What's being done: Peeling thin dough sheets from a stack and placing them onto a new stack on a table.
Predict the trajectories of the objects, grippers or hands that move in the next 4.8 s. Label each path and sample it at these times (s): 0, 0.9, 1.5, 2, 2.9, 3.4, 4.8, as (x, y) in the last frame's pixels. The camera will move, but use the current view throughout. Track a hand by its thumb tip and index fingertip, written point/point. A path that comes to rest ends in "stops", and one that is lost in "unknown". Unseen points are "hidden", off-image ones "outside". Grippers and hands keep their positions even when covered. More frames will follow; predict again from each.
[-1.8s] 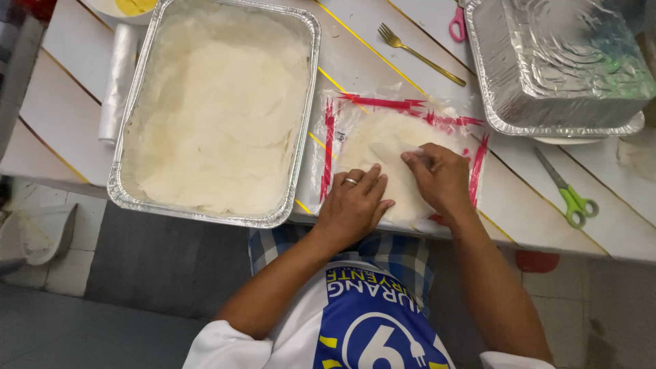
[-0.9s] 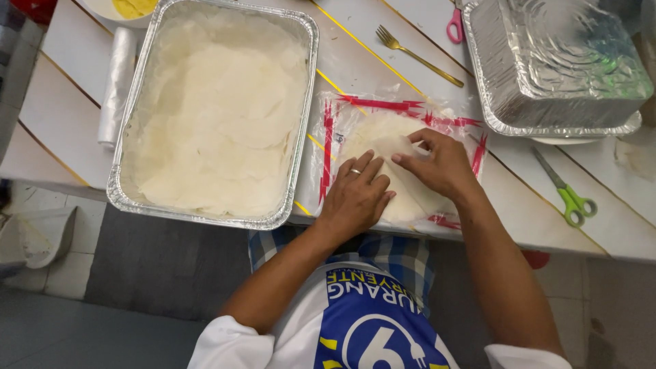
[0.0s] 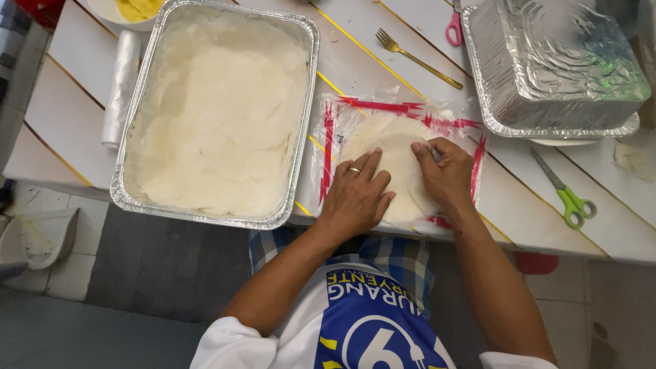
left hand: (394, 193)/(383, 180) (392, 195)/(385, 161) (392, 195)/(384, 163) (393, 193)/(385, 169) (389, 185)/(382, 172) (388, 187)/(383, 173) (386, 187)/(377, 164)
right hand: (417, 143)/(420, 153) (400, 142)/(406, 140) (416, 142)/(422, 148) (410, 148)/(416, 147) (409, 153)/(414, 155) (411, 148)/(417, 148) (397, 158)/(413, 147)

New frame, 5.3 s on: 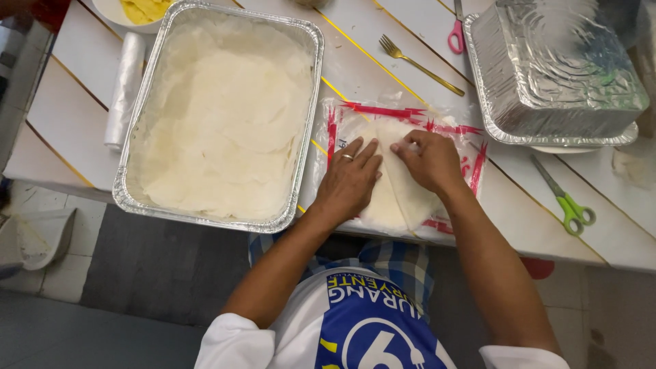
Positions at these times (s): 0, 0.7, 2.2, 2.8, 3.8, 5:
left hand: (379, 174)/(380, 157) (379, 174)/(380, 158) (377, 175)/(384, 153) (391, 189)/(391, 159) (395, 198)/(391, 174) (395, 186)/(388, 176)
right hand: (398, 145)/(402, 145) (413, 151)/(416, 156) (422, 148)/(425, 161) (424, 183)/(429, 184) (432, 158)/(433, 161) (426, 160)/(430, 154)

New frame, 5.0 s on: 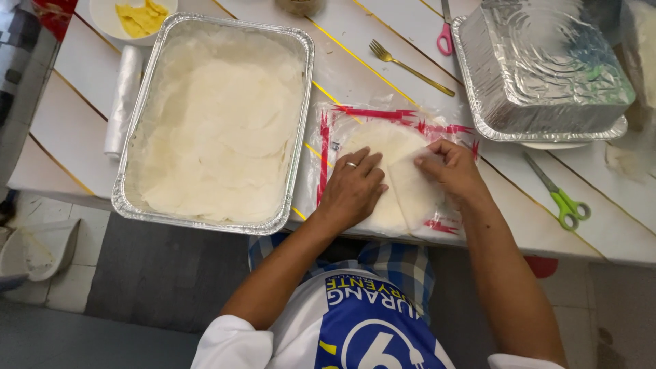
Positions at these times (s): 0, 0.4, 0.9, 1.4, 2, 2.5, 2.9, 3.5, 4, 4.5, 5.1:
left hand: (387, 187)/(380, 177) (387, 187)/(381, 176) (387, 187)/(380, 174) (386, 188)/(381, 174) (385, 187)/(381, 153) (384, 188)/(382, 152) (383, 188)/(383, 149) (383, 190)/(381, 150) (383, 192)/(385, 156) (389, 200)/(384, 188) (386, 205)/(384, 188)
right hand: (418, 160)/(422, 154) (419, 169)/(429, 133) (417, 158)/(422, 137) (425, 162)/(431, 148) (408, 160)/(415, 138) (401, 149)/(406, 129) (408, 150)/(412, 140) (410, 157)/(422, 141) (425, 184)/(434, 160) (410, 202)/(415, 178) (418, 196)/(419, 182)

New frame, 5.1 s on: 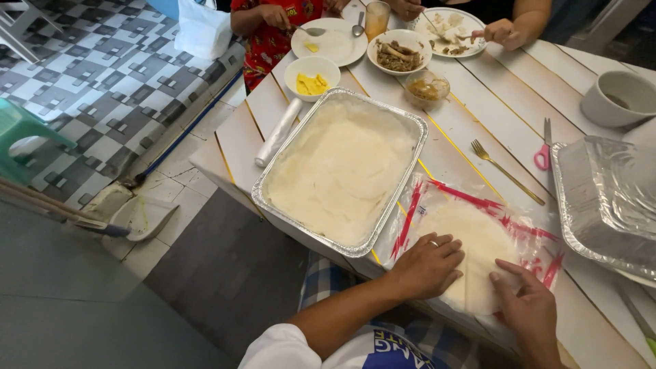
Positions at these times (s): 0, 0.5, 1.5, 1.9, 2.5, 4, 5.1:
right hand: (493, 275)/(497, 264) (501, 271)/(500, 265) (498, 273)/(497, 262) (498, 271)/(497, 263) (498, 267)/(502, 253) (501, 259)/(513, 245) (519, 249)/(520, 242)

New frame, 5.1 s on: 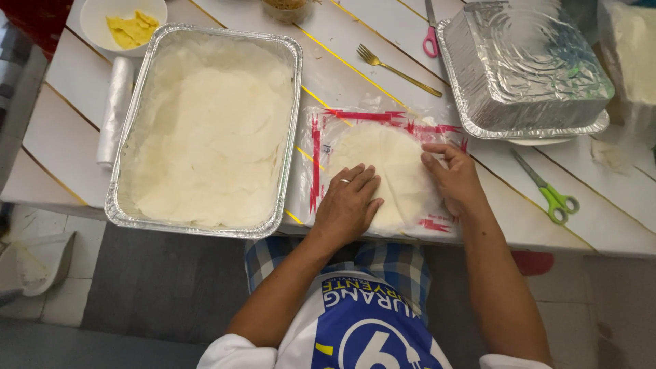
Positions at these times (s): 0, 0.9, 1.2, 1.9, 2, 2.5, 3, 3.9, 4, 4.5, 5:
left hand: (384, 201)/(379, 178) (381, 202)/(377, 179) (381, 202)/(377, 181) (372, 178)/(375, 167) (374, 173)/(377, 160) (375, 175)/(379, 155) (375, 176)/(380, 154) (375, 175)/(380, 153) (375, 175)/(381, 153) stops
right hand: (425, 155)/(425, 147) (415, 160)/(421, 143) (419, 159)/(424, 147) (416, 154)/(426, 137) (414, 150)/(423, 134) (410, 148)/(413, 137) (414, 155)/(417, 146) (425, 157)/(427, 152) (425, 156)/(429, 145) (415, 164)/(425, 143) (418, 163)/(427, 148)

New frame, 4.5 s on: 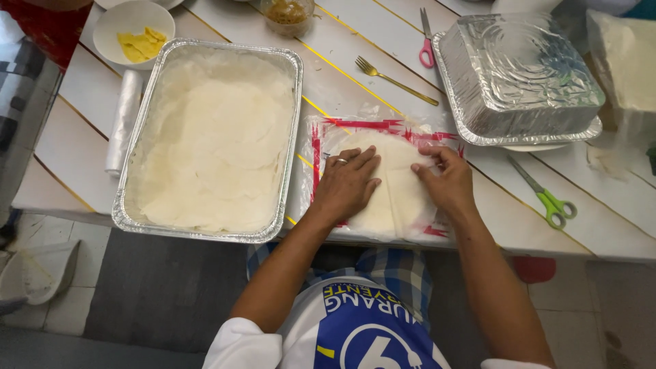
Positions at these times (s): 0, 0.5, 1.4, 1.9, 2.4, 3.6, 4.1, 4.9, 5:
right hand: (411, 169)/(420, 149) (414, 168)/(423, 153) (428, 173)/(434, 157) (431, 169)/(433, 158) (427, 173)/(433, 146) (420, 157)/(420, 150) (422, 160)/(424, 154) (429, 163)/(433, 157) (426, 158)/(434, 149)

